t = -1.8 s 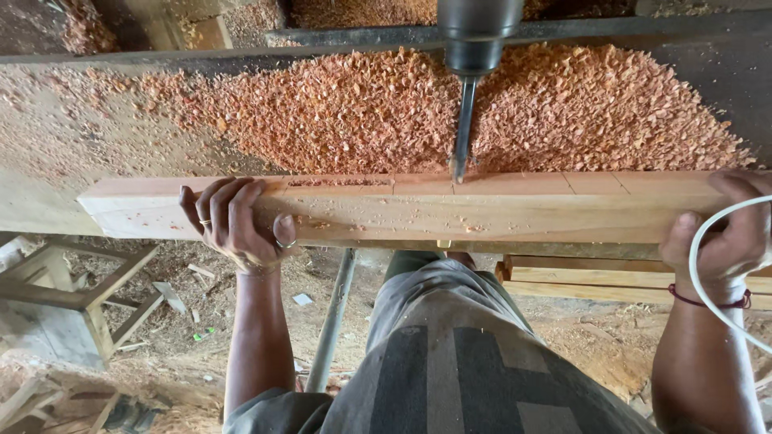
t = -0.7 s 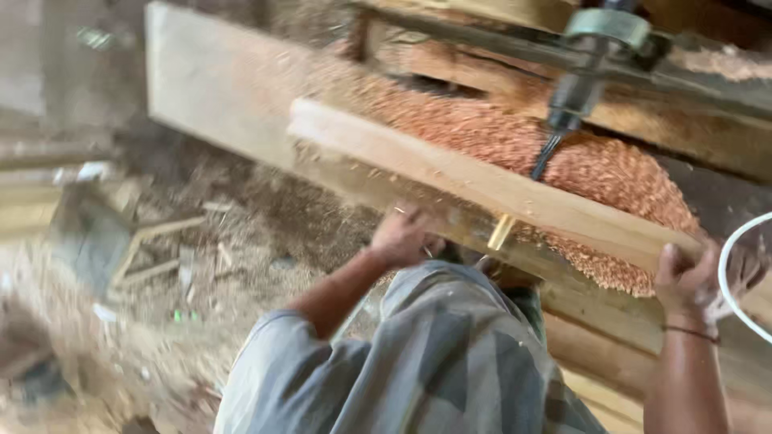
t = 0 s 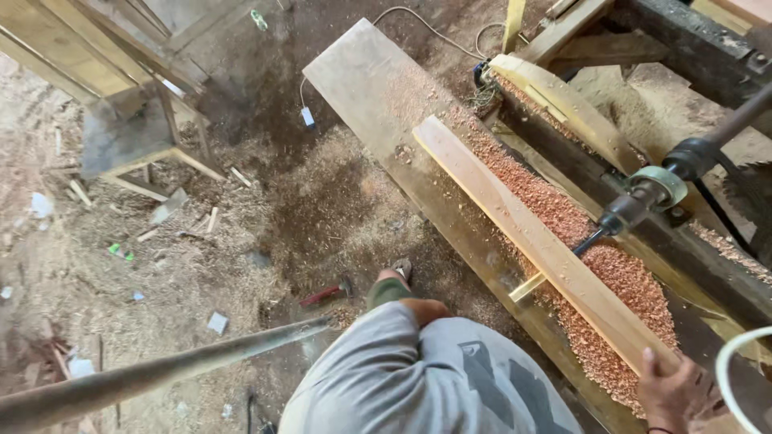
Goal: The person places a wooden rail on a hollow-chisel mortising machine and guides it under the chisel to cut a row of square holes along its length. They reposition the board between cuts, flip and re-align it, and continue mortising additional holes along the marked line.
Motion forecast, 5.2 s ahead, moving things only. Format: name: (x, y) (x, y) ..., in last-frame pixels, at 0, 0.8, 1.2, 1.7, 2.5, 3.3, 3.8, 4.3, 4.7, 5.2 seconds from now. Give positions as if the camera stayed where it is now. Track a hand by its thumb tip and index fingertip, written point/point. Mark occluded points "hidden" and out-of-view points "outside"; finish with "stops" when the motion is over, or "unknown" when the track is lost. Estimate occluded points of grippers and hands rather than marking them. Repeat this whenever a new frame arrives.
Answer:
long wooden rail: (557, 265) (584, 284) (556, 287) (535, 290) (537, 286) (548, 277) (530, 287) (528, 286) (532, 282) (541, 276)
left hand: (473, 334)/(466, 331) (505, 207)/(511, 186) (494, 207)/(480, 199) (473, 214)/(464, 203) (477, 208)/(471, 197) (492, 202)/(487, 185) (468, 229)/(466, 200) (465, 225)/(464, 198) (467, 222)/(468, 195) (475, 201)/(472, 187)
right hand: (638, 326)/(676, 339) (654, 334)/(681, 344) (643, 370)/(661, 380) (626, 391)/(645, 401) (628, 391)/(649, 403) (636, 377)/(654, 391) (624, 384)/(640, 397) (623, 384)/(641, 397) (627, 382)/(646, 389) (635, 370)/(653, 383)

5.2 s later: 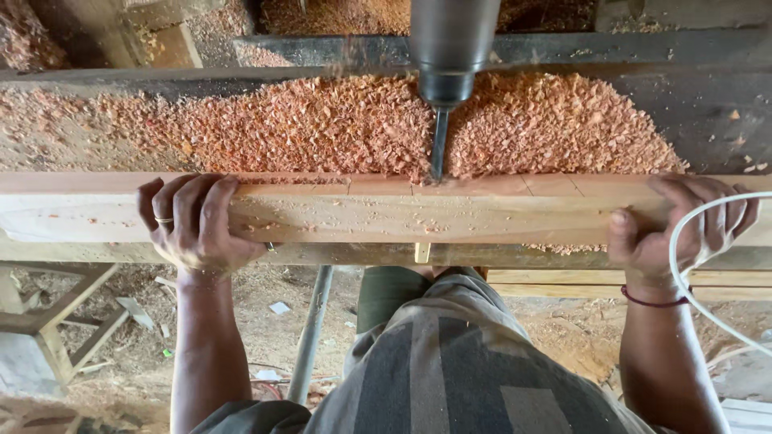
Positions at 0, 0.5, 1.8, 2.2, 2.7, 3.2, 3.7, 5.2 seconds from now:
long wooden rail: (427, 210) (418, 231) (419, 212) (415, 224) (407, 229) (408, 224) (406, 208) (399, 225)
left hand: (253, 209)/(229, 177) (286, 249)/(237, 214) (261, 214)/(221, 178) (282, 244)/(229, 201) (259, 227)/(227, 204) (267, 239)/(223, 198) (265, 206)/(215, 175) (249, 236)/(215, 202)
right hand: (623, 207)/(653, 184) (601, 229)/(632, 204) (616, 212)/(645, 189) (601, 224)/(634, 198) (591, 226)/(625, 202) (593, 219)/(627, 194) (601, 213)/(635, 186) (581, 221)/(613, 197)

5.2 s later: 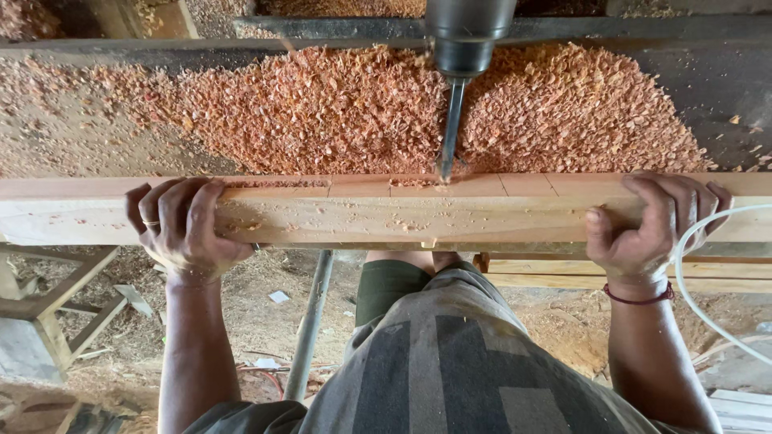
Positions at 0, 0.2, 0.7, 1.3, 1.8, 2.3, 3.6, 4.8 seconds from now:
long wooden rail: (405, 210) (405, 207) (406, 192) (401, 216) (406, 190) (395, 219) (393, 213) (392, 191)
left hand: (251, 220)/(216, 184) (239, 211)/(215, 178) (252, 209)/(206, 163) (249, 217)/(215, 189) (257, 209)/(202, 168) (234, 223)/(216, 198) (241, 211)/(210, 187) (244, 188)/(195, 162)
right hand: (592, 207)/(626, 183) (595, 209)/(630, 183) (607, 195)/(638, 170) (586, 214)/(620, 188) (610, 189)/(638, 164) (583, 221)/(612, 192) (581, 209)/(613, 187) (593, 194)/(623, 172)

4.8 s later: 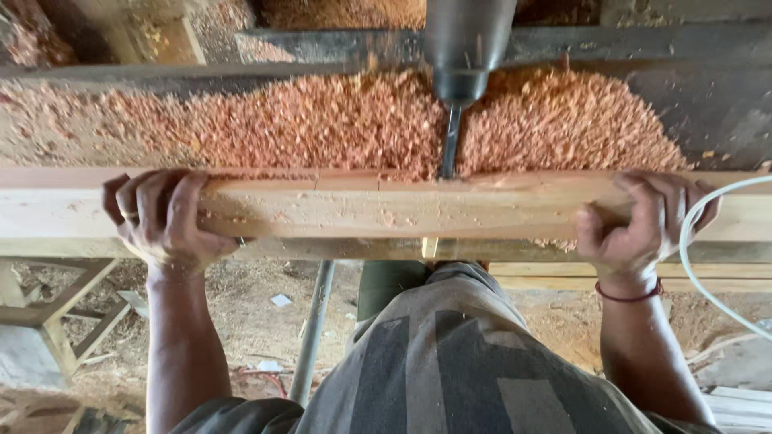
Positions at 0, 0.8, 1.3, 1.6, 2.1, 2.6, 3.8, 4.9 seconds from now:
long wooden rail: (393, 205) (387, 230) (385, 226) (383, 224) (383, 216) (383, 209) (374, 224) (373, 203)
left hand: (250, 202)/(202, 178) (240, 232)/(211, 207) (243, 245)/(206, 205) (242, 250)/(204, 203) (245, 235)/(198, 193) (240, 223)/(192, 183) (237, 245)/(192, 203) (226, 217)/(177, 177)
right hand: (587, 207)/(617, 184) (567, 230)/(597, 206) (567, 225)/(596, 201) (565, 219)/(597, 200) (570, 220)/(599, 196) (574, 209)/(605, 184) (556, 227)/(587, 203) (564, 206)/(595, 182)

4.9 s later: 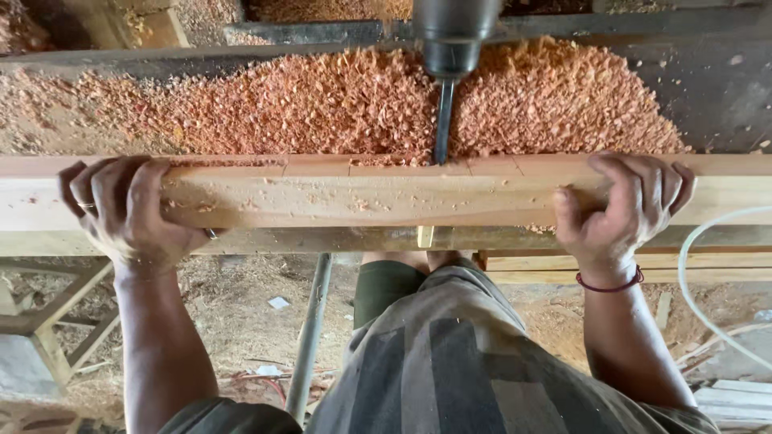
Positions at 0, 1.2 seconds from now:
long wooden rail: (365, 192) (359, 214)
left hand: (214, 211)/(163, 170) (217, 235)/(169, 198)
right hand: (562, 190)/(593, 165) (548, 210)/(577, 184)

